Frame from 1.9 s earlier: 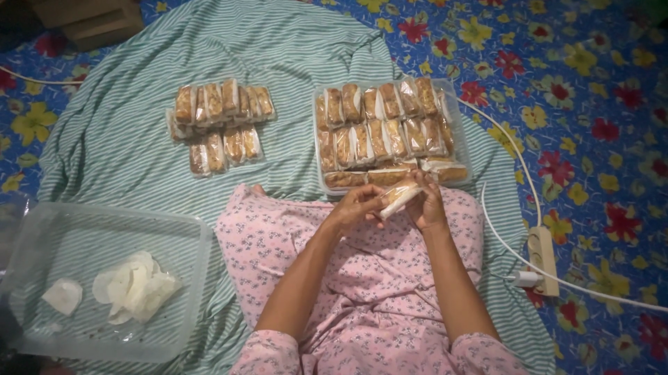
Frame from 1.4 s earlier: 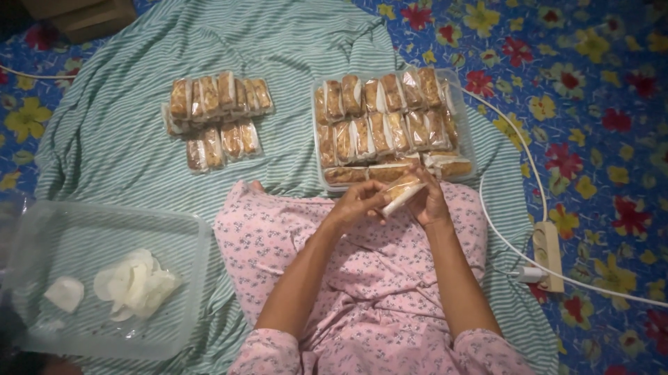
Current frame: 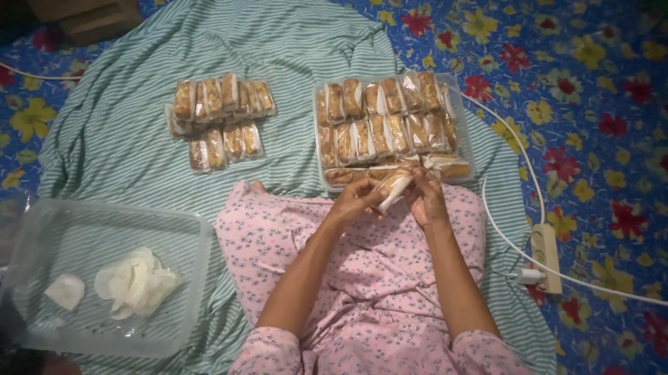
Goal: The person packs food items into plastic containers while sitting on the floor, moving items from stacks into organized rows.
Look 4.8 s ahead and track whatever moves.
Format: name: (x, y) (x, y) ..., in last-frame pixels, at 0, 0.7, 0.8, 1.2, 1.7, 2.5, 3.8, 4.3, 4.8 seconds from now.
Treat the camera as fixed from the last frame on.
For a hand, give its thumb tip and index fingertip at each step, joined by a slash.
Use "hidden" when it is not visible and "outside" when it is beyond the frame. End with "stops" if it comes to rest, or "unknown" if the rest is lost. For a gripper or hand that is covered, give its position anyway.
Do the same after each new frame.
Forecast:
plastic-wrapped golden pastry: (394, 187) (393, 189) (393, 189) (395, 185) (395, 187) (397, 184) (388, 178) (390, 153) (379, 97)
left hand: (386, 193)/(385, 188) (387, 193)/(385, 187) (387, 193)/(385, 188) (388, 192)/(386, 186) (389, 192)/(387, 186) (387, 194)/(386, 187) (386, 190)/(380, 176) (383, 188)/(378, 171) (382, 189)/(382, 180)
right hand: (417, 170)/(415, 169) (416, 173)/(414, 170) (416, 171)/(414, 170) (420, 169)/(414, 168) (419, 170)/(416, 171) (423, 170)/(420, 170) (386, 190)/(390, 172) (390, 159)/(396, 146) (382, 102)/(381, 88)

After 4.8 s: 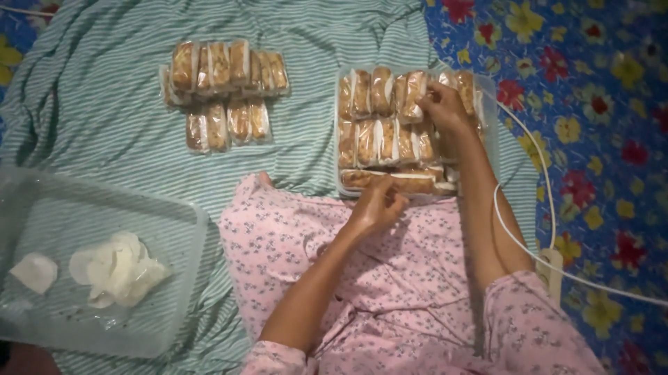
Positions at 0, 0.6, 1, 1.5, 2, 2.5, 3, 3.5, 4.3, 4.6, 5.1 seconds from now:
plastic-wrapped brown pastry: (196, 131) (196, 131) (196, 131) (196, 131) (196, 131) (196, 131) (200, 127) (200, 127) (223, 116) (324, 126) (397, 180)
left hand: (405, 205)/(406, 195) (405, 206)/(409, 194) (403, 209)/(407, 196) (397, 197)/(397, 196) (377, 178)/(377, 168) (218, 150)/(211, 142) (200, 139)/(190, 140) (198, 133)/(190, 139) (226, 117)/(220, 118) (320, 147)/(311, 133) (389, 205)/(383, 181)
right hand: (416, 104)/(417, 87) (406, 116)/(414, 85) (402, 118)/(407, 99) (414, 176)/(420, 172) (438, 216)/(452, 215) (440, 212)/(456, 218) (443, 210)/(453, 210) (446, 207)/(453, 207) (450, 208)/(460, 202) (423, 204)/(430, 193) (412, 176)/(412, 160)

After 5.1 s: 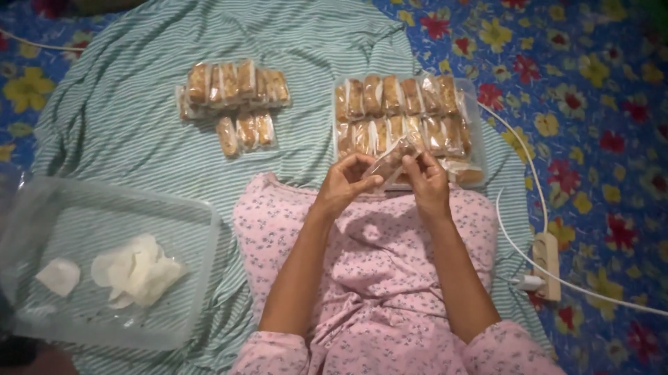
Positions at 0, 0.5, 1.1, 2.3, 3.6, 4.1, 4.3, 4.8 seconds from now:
plastic-wrapped brown pastry: (391, 161) (399, 174) (409, 195) (409, 190) (412, 187) (473, 148) (483, 136) (478, 104)
left hand: (386, 182)/(379, 163) (390, 190)/(388, 171) (393, 212)/(397, 193) (395, 209)/(396, 192) (405, 205)/(401, 187) (386, 183)/(383, 172) (387, 182)/(383, 172) (391, 178)/(387, 169)
right hand: (405, 158)/(404, 145) (425, 167)/(425, 152) (441, 181)/(437, 178) (443, 173)/(438, 167) (403, 192)/(405, 183) (472, 148)/(484, 139) (483, 137)/(493, 127) (476, 112)/(483, 97)

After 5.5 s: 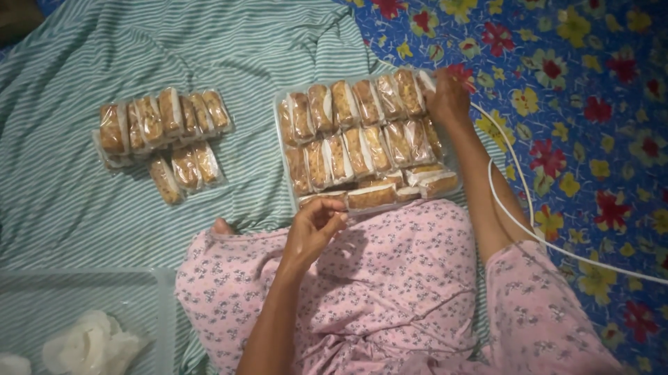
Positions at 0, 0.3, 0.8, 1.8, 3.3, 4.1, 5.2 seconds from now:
plastic-wrapped golden pastry: (165, 180) (165, 180) (165, 180) (165, 180) (163, 179) (231, 195) (332, 220)
left hand: (344, 216)/(343, 211) (343, 215)/(342, 210) (344, 216)/(342, 206) (295, 208)/(288, 195) (172, 186)/(158, 190) (231, 209)/(227, 191) (326, 245)/(318, 224)
right hand: (425, 93)/(433, 76) (424, 93)/(434, 79) (431, 111)/(436, 88) (401, 211)/(400, 203) (397, 210)/(394, 205) (398, 215)/(396, 208) (357, 219)/(355, 195)

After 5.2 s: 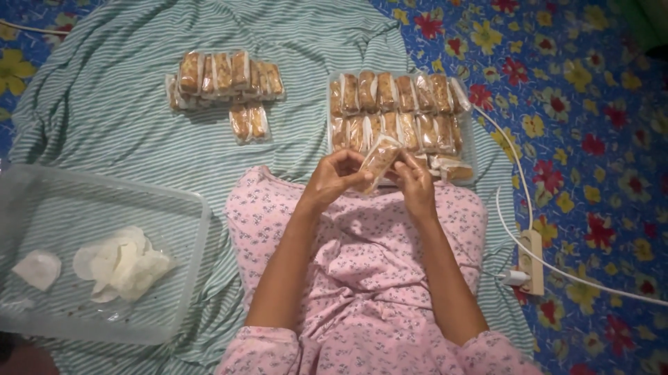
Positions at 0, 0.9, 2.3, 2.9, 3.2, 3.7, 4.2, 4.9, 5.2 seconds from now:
plastic-wrapped golden pastry: (377, 165) (382, 178) (398, 169) (398, 170) (397, 170) (399, 168) (401, 168) (408, 167) (441, 152)
left hand: (371, 180)/(366, 163) (373, 194)/(374, 178) (390, 197)/(385, 170) (390, 199)/(389, 176) (388, 193)/(385, 180) (392, 194)/(389, 178) (390, 190)/(390, 182) (380, 186)/(386, 183) (374, 178)/(381, 171)
right hand: (397, 168)/(396, 152) (382, 194)/(400, 170) (399, 177)/(408, 162) (395, 183)/(406, 167) (393, 185)/(402, 169) (394, 182)/(403, 168) (397, 182)/(405, 167) (404, 179)/(413, 164) (436, 168)/(448, 152)

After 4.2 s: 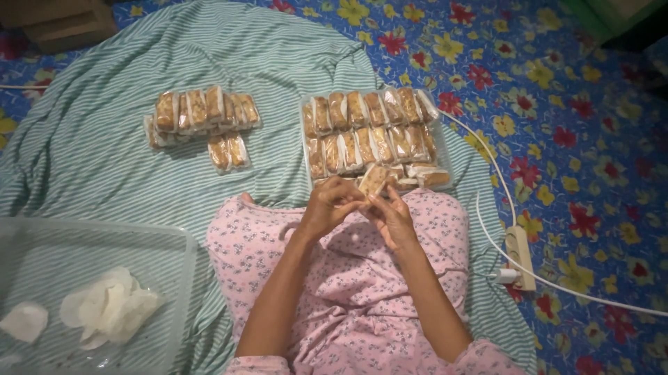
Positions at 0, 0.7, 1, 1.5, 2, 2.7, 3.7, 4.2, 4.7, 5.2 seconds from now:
plastic-wrapped golden pastry: (374, 182) (380, 180) (411, 163) (449, 142) (433, 140) stops
left hand: (364, 205)/(363, 197) (356, 202)/(360, 199) (348, 194)/(354, 187) (348, 191)/(353, 186) (345, 191)/(350, 186) (401, 185)/(387, 149) (355, 133)/(329, 111) (349, 150)/(353, 156) (238, 144)/(235, 136) (211, 170)/(206, 169)
right hand: (372, 196)/(379, 181) (377, 193)/(386, 177) (409, 179)/(418, 161) (453, 150)/(454, 135) (443, 147)/(445, 135) (401, 146)/(389, 140) (410, 149)/(368, 122) (374, 168)/(394, 136) (324, 175)/(324, 156) (256, 185)/(251, 171)

